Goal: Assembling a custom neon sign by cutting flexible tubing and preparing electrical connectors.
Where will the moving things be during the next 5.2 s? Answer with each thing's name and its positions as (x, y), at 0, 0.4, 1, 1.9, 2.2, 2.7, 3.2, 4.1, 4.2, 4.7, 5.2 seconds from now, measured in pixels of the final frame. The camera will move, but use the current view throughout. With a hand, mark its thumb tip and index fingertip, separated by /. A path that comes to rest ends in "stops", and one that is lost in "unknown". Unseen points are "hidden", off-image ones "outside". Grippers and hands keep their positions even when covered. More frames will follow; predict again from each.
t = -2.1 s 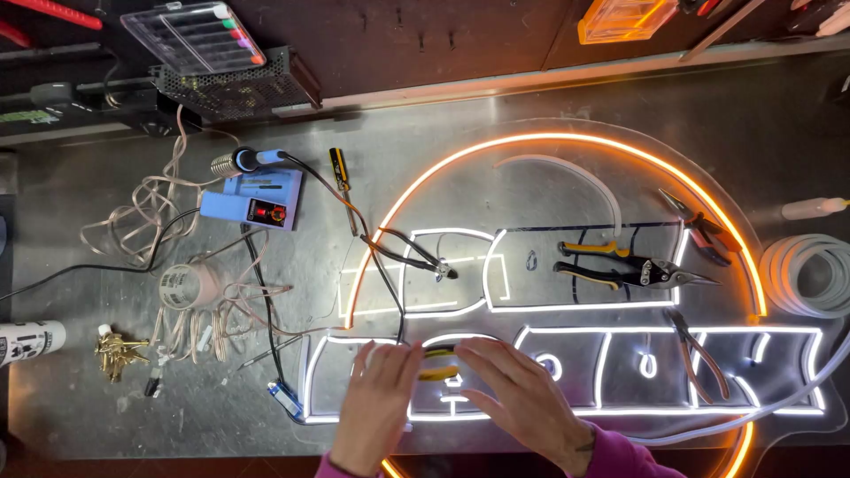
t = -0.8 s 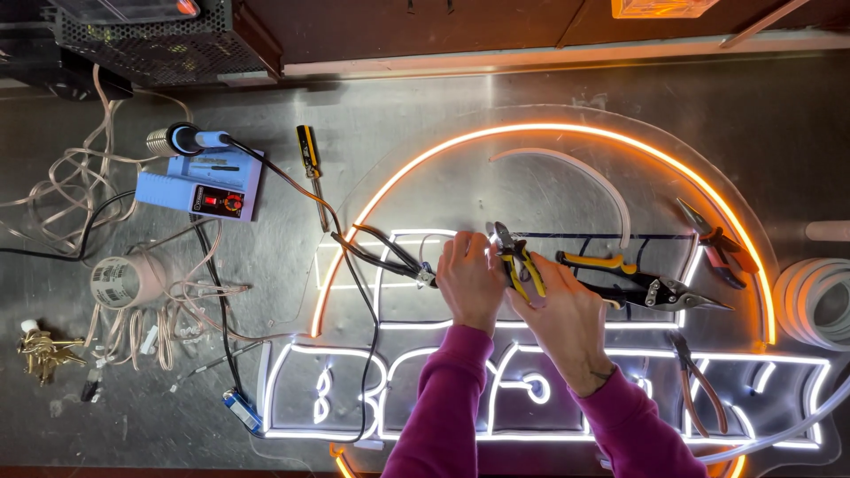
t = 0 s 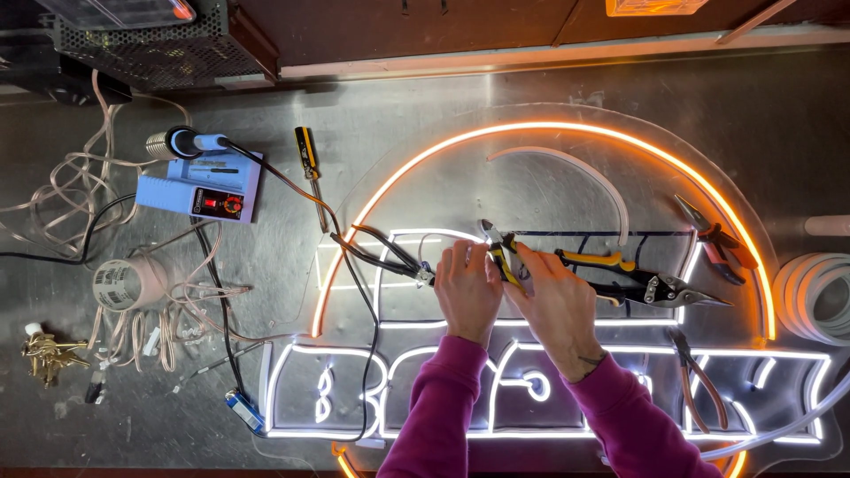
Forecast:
left hand: (485, 263)/(486, 250) (478, 263)/(479, 251) (479, 263)/(480, 253) (479, 263)/(479, 255) (478, 263)/(478, 254) (477, 263)/(483, 252) (479, 262)/(483, 252) (476, 304)/(473, 300) (479, 310)/(475, 303) (486, 339)/(477, 319) (481, 356)/(472, 330)

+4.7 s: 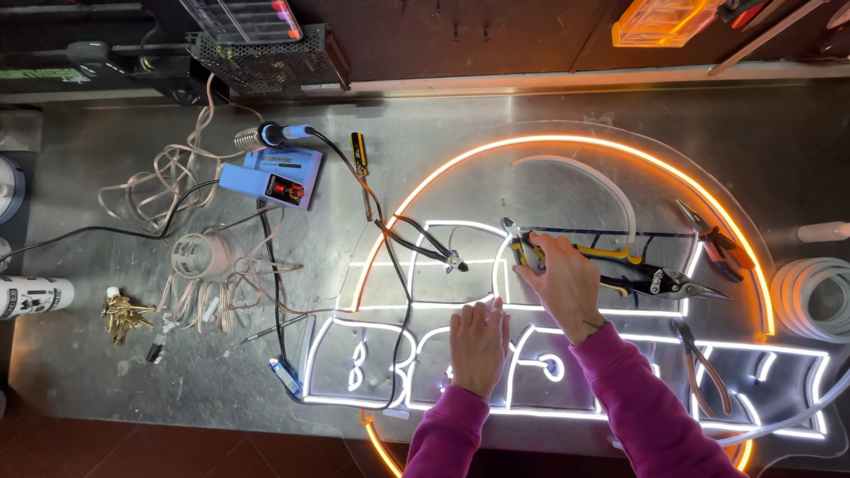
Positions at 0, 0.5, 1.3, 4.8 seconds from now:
left hand: (504, 315)/(496, 297) (499, 331)/(492, 307) (371, 473)/(372, 460) unknown
right hand: (521, 269)/(537, 237) (522, 276)/(541, 237) (481, 350)/(497, 322) outside

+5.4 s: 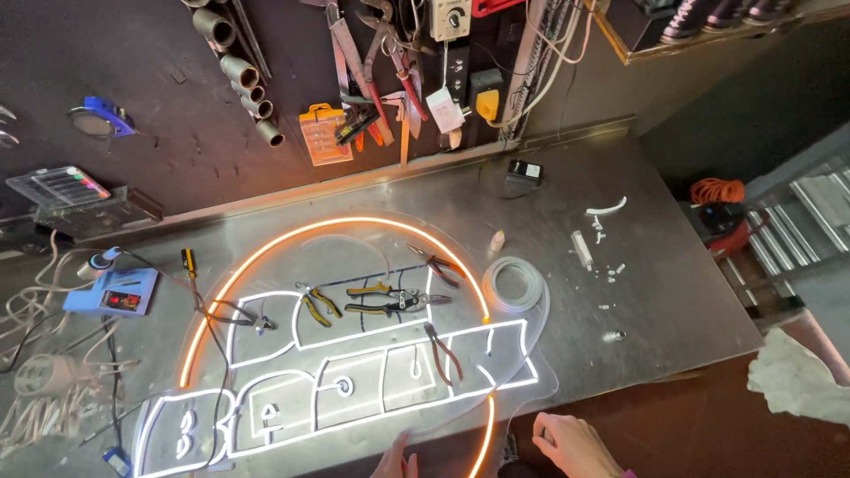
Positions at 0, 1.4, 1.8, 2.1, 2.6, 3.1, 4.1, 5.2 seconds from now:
long coiled white flexible tubing: (517, 368) (499, 344) (558, 299) (576, 274) (563, 268) (552, 280) (487, 207) (468, 187)
left hand: (409, 462)/(405, 434) (488, 401)/(482, 387) (512, 382)/(489, 354) (524, 371)/(506, 355) (506, 367)/(495, 354) (504, 374)/(498, 367) (419, 314)/(414, 312) (408, 300)/(405, 297)
right hand: (540, 442)/(545, 441) (523, 414)/(511, 408) (536, 398)/(527, 393) (540, 382)/(536, 382) (533, 369)/(523, 365) (530, 348)/(522, 344) (513, 347)/(500, 335) (493, 324)/(480, 314)

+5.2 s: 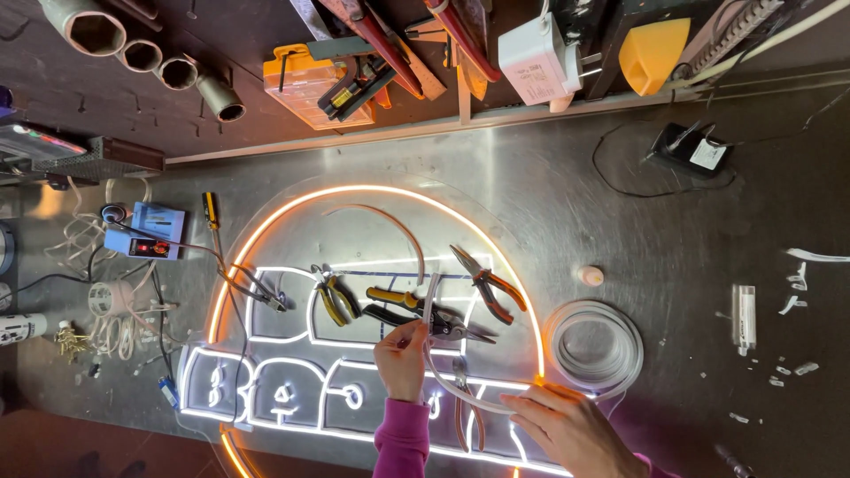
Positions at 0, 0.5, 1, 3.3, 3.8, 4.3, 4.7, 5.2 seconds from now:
long coiled white flexible tubing: (467, 398) (470, 420) (472, 446) hidden hidden outside outside outside
thin metal craft knife: (151, 337) (151, 337) (151, 337) (151, 337) (153, 331) (334, 415) outside outside
left hand: (423, 329)/(422, 321) (430, 332)/(428, 325) (423, 353)/(424, 348) unknown
right hand: (518, 426)/(506, 401) (529, 449)/(503, 433) (540, 469)/(514, 460) (109, 365)/(113, 362) (117, 347)/(124, 343) outside/(284, 477) outside outside

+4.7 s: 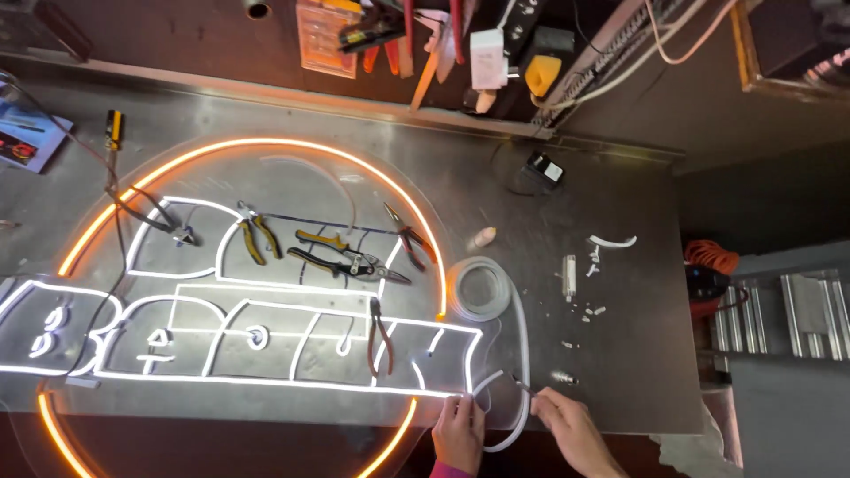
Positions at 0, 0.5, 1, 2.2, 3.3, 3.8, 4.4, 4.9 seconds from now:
long coiled white flexible tubing: (501, 446) (526, 423) (529, 418) (524, 412) (528, 419) (524, 420) (415, 384) (358, 294)
thin metal craft knife: (526, 389) (528, 383) (523, 378) (508, 376) (506, 381) (514, 376) (459, 379) (391, 305)
left hand: (476, 407)/(472, 399) (499, 384)/(497, 377) (499, 377)/(498, 371) (497, 378)/(496, 373) (501, 382)/(500, 377) (494, 389)/(491, 374) (367, 352)/(356, 343) (316, 280)/(309, 257)
right hand: (539, 401)/(534, 418) (534, 398)/(519, 374) (538, 397)/(516, 373) (528, 390)/(508, 373) (537, 402)/(506, 379) (532, 394)/(511, 373) (449, 392)/(439, 379) (386, 311)/(385, 301)

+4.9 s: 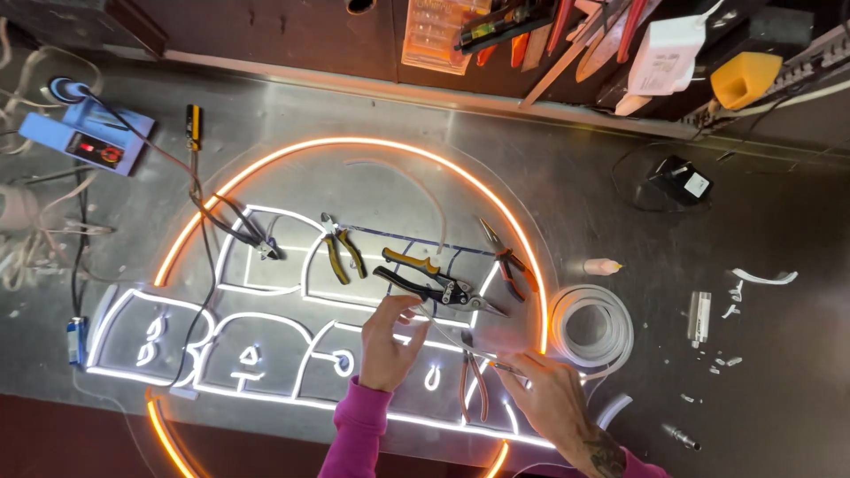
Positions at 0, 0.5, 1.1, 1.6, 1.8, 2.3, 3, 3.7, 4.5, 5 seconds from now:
long coiled white flexible tubing: (471, 349) (455, 350) (465, 342) (466, 341) (468, 342) (462, 353) (447, 339) (453, 278) (439, 283) (445, 311)
thin metal craft knife: (510, 370) (476, 382) (485, 368) (475, 379) (475, 379) (469, 384) (474, 364) (483, 283) (489, 291) (481, 355)
left hand: (427, 326)/(422, 302) (442, 333)/(410, 294) (442, 313)/(438, 309) (440, 318)/(434, 310) (442, 322)/(429, 313) (452, 333)/(441, 325) (442, 337)/(408, 303) (438, 311)/(433, 311) (417, 302)/(410, 291) (422, 296)/(419, 277)
right hand: (501, 372)/(500, 359) (480, 386)/(476, 358) (491, 372)/(488, 349) (492, 369)/(486, 350) (493, 367)/(488, 348) (485, 383)/(477, 357) (481, 365)/(464, 342) (480, 280)/(470, 258) (476, 280)/(469, 272) (476, 342)/(474, 335)

